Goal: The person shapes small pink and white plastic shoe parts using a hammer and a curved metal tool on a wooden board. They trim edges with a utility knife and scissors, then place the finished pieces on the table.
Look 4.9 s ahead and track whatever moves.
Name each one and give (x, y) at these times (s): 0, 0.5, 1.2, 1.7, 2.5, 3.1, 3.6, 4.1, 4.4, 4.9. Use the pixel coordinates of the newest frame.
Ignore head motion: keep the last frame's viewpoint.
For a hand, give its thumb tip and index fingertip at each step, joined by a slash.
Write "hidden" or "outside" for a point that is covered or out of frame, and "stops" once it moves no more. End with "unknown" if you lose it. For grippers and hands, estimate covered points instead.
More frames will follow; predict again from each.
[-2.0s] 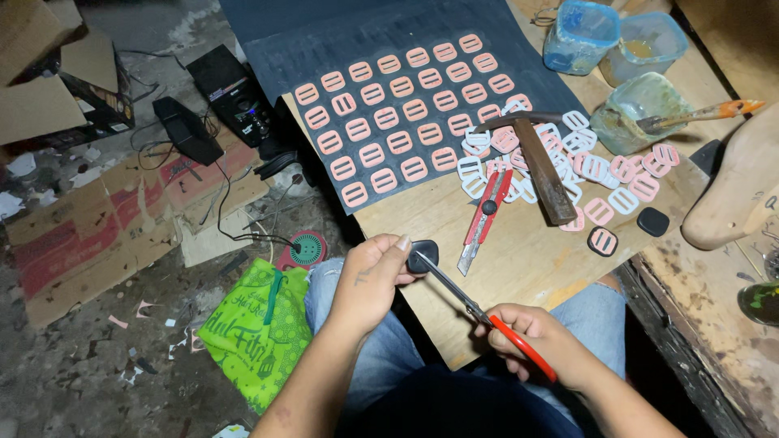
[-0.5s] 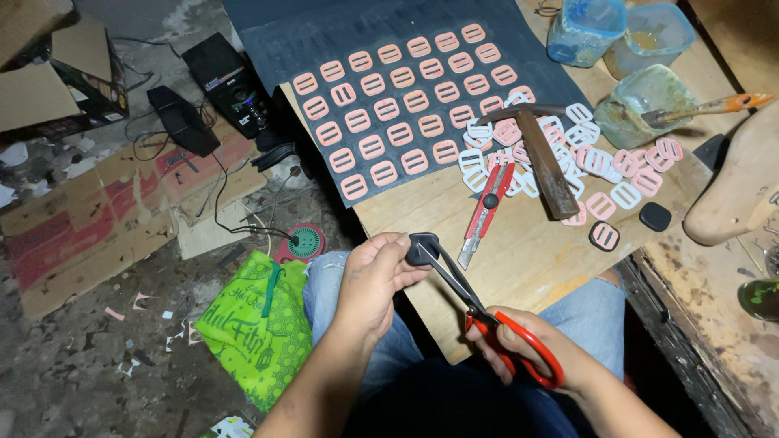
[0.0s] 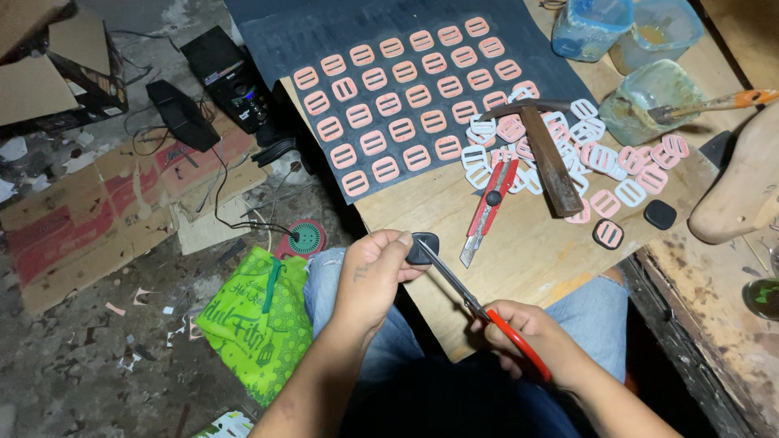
red-handled scissors: (482, 313) (483, 309) (482, 316) (485, 314) (481, 314) (575, 156) (583, 171) stops
black-covered buckle with cut slots: (422, 248) (415, 235) (419, 244) (423, 241) (409, 236) (422, 257) (437, 250) (450, 253) (457, 260) (434, 271)
left hand: (406, 236)/(420, 243) (408, 239)/(407, 237) (404, 232)/(411, 235) (403, 234)/(416, 238) (392, 229)/(403, 233) (422, 262)/(415, 239) (438, 251)/(434, 242) (451, 260)/(450, 254) (458, 270)/(459, 263) (436, 277)/(431, 260)
right hand: (486, 329)/(476, 330) (485, 331)/(478, 330) (492, 327)/(473, 335) (505, 318)/(479, 336) (479, 331)/(485, 330) (571, 167)/(585, 154) (452, 251)/(447, 238) (458, 259)/(458, 240) (467, 267)/(467, 249) (450, 284)/(446, 267)

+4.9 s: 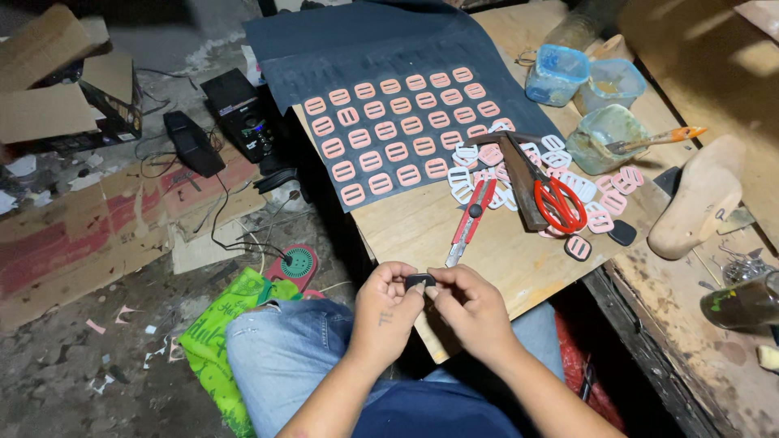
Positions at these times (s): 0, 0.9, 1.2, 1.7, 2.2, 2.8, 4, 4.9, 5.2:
wooden-handled hammer: (521, 176) (521, 176) (521, 176) (521, 176) (521, 176) (521, 176) (448, 217) (453, 241) (429, 252)
black-covered buckle with cut slots: (420, 282) (448, 272) (440, 282) (442, 285) (434, 286) (419, 259) (397, 232) (356, 236) (372, 244)
left hand: (421, 287)/(417, 271) (438, 287)/(446, 276) (426, 279)/(433, 280) (432, 289)/(442, 278) (437, 290)/(439, 269) (417, 268)/(416, 262) (403, 240)/(389, 217) (365, 244)/(339, 218) (375, 252)/(361, 231)
right hand: (435, 294)/(431, 279) (457, 284)/(444, 286) (453, 286)/(452, 283) (452, 294)/(452, 285) (453, 293)/(445, 283) (467, 261)/(469, 248) (452, 242)/(454, 214) (457, 266)/(461, 229) (434, 277)/(436, 237)

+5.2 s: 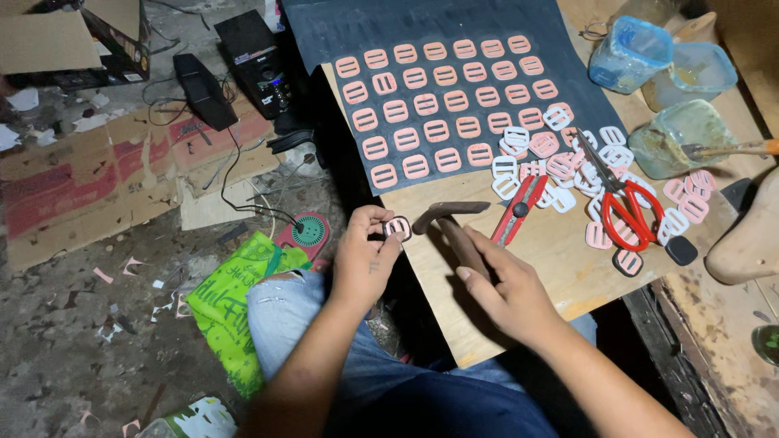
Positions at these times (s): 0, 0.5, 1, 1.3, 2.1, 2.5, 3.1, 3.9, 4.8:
wooden-handled hammer: (465, 248) (442, 253) (449, 247) (447, 246) (441, 252) (478, 248) (492, 303) (490, 307) (486, 311)
black-covered buckle with cut slots: (397, 227) (394, 230) (393, 230) (401, 226) (407, 232) (406, 218) (426, 243) (437, 249) (438, 261)
left hand: (400, 237)/(387, 212) (402, 238)/(392, 218) (399, 240)/(391, 217) (410, 238)/(393, 214) (414, 242)/(378, 202) (405, 228)/(398, 212) (428, 244)/(427, 227) (428, 250)/(434, 230) (424, 260)/(436, 250)
right hand: (465, 273)/(470, 230) (448, 279)/(445, 232) (450, 274)/(451, 227) (450, 272)/(453, 226) (436, 275)/(439, 230) (475, 271)/(483, 236) (475, 306)/(465, 278) (470, 315)/(458, 289) (467, 318)/(450, 293)

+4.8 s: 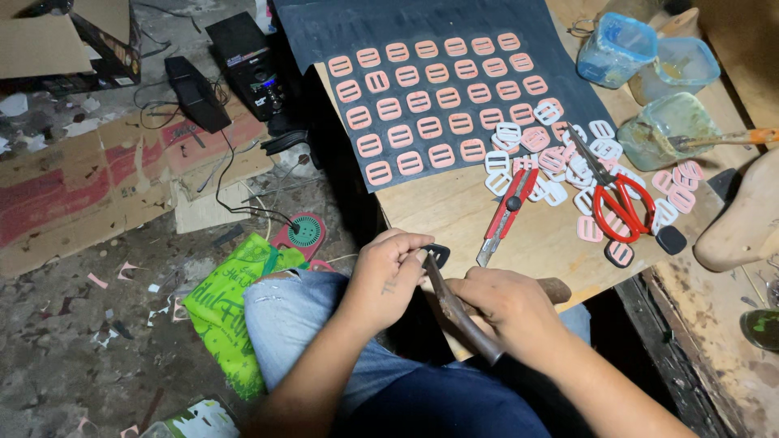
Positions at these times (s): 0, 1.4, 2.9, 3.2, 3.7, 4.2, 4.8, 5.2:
wooden-handled hammer: (482, 303) (454, 251) (504, 273) (502, 287) (488, 306) (486, 310) (494, 246) (449, 247)
black-covered buckle with cut slots: (433, 255) (403, 234) (424, 262) (428, 269) (430, 265) (437, 269) (406, 233) (401, 235)
left hand: (420, 255)/(431, 245) (409, 256)/(405, 248) (428, 261)/(430, 246) (429, 273)/(433, 259) (422, 264)/(431, 250) (426, 273)/(435, 256) (399, 257)/(403, 242) (400, 248)/(398, 241)
right hand: (463, 311)/(446, 287) (421, 249)/(418, 225) (479, 284)/(480, 265) (477, 295)/(478, 271) (464, 314)/(466, 288) (459, 313)/(458, 284) (476, 265)/(487, 240) (424, 249)/(416, 221)

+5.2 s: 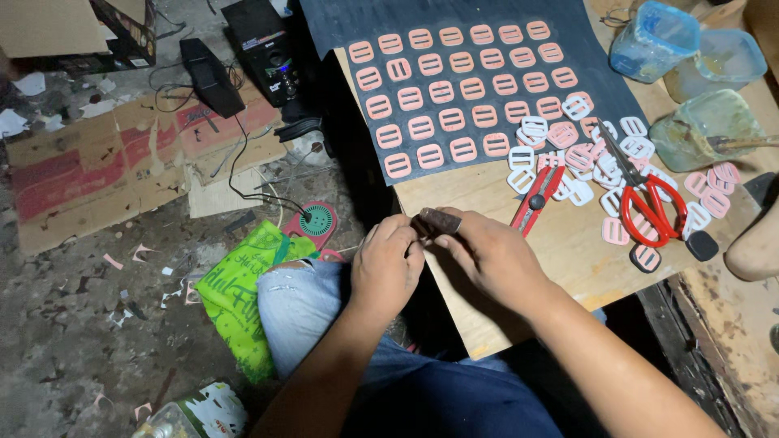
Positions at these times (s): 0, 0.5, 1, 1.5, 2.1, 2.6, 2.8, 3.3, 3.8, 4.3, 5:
wooden-handled hammer: (469, 243) (468, 239) (471, 239) (485, 259) (507, 262) (519, 268) stops
black-covered buckle with cut slots: (417, 229) (414, 232) (413, 231) (422, 228) (429, 231) (470, 263) (464, 278) (478, 291) (503, 299) (629, 205) hidden
left hand: (416, 241)/(414, 235) (420, 243)/(410, 218) (420, 244)/(409, 219) (424, 246)/(408, 217) (416, 234)/(418, 229) (450, 261)/(457, 251) (457, 272)/(459, 259) (471, 289)/(475, 277) (489, 292)/(495, 282) (429, 210)/(426, 210) (433, 207)/(426, 204)
right hand: (442, 244)/(435, 215) (447, 245)/(440, 217) (457, 246)/(447, 221) (469, 261)/(464, 224) (471, 261)/(472, 231) (489, 275)/(482, 278) (484, 291)/(479, 282) (485, 295)/(482, 288) (514, 297)/(507, 284) (650, 205)/(641, 198) (726, 223)/(732, 217)

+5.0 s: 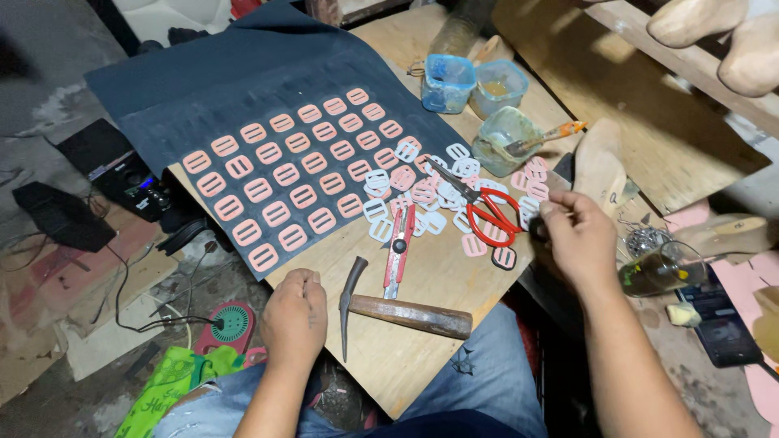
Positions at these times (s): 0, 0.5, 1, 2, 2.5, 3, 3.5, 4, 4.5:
wooden-handled hammer: (400, 314) (400, 314) (400, 314) (480, 221) (492, 232) stops
black-covered buckle: (539, 227) (539, 231) (407, 326) (311, 297) (315, 296) (320, 295) (325, 293) (336, 289) (337, 285)
loose plywood board: (633, 103) (633, 103) (633, 103) (633, 103) (633, 103) (633, 103) (627, 105) (567, 76) (498, 80)
left hand: (314, 277)/(310, 275) (312, 283)/(308, 281) (386, 328)/(389, 311) (309, 298)/(296, 286) unknown
right hand: (544, 206)/(549, 198) (532, 239)/(548, 221) (420, 337)/(411, 324) (480, 248)/(495, 226) (413, 302)/(420, 298) (528, 212)/(539, 201) (674, 160)/(690, 159) (654, 170)/(667, 166) (626, 207)/(633, 184)

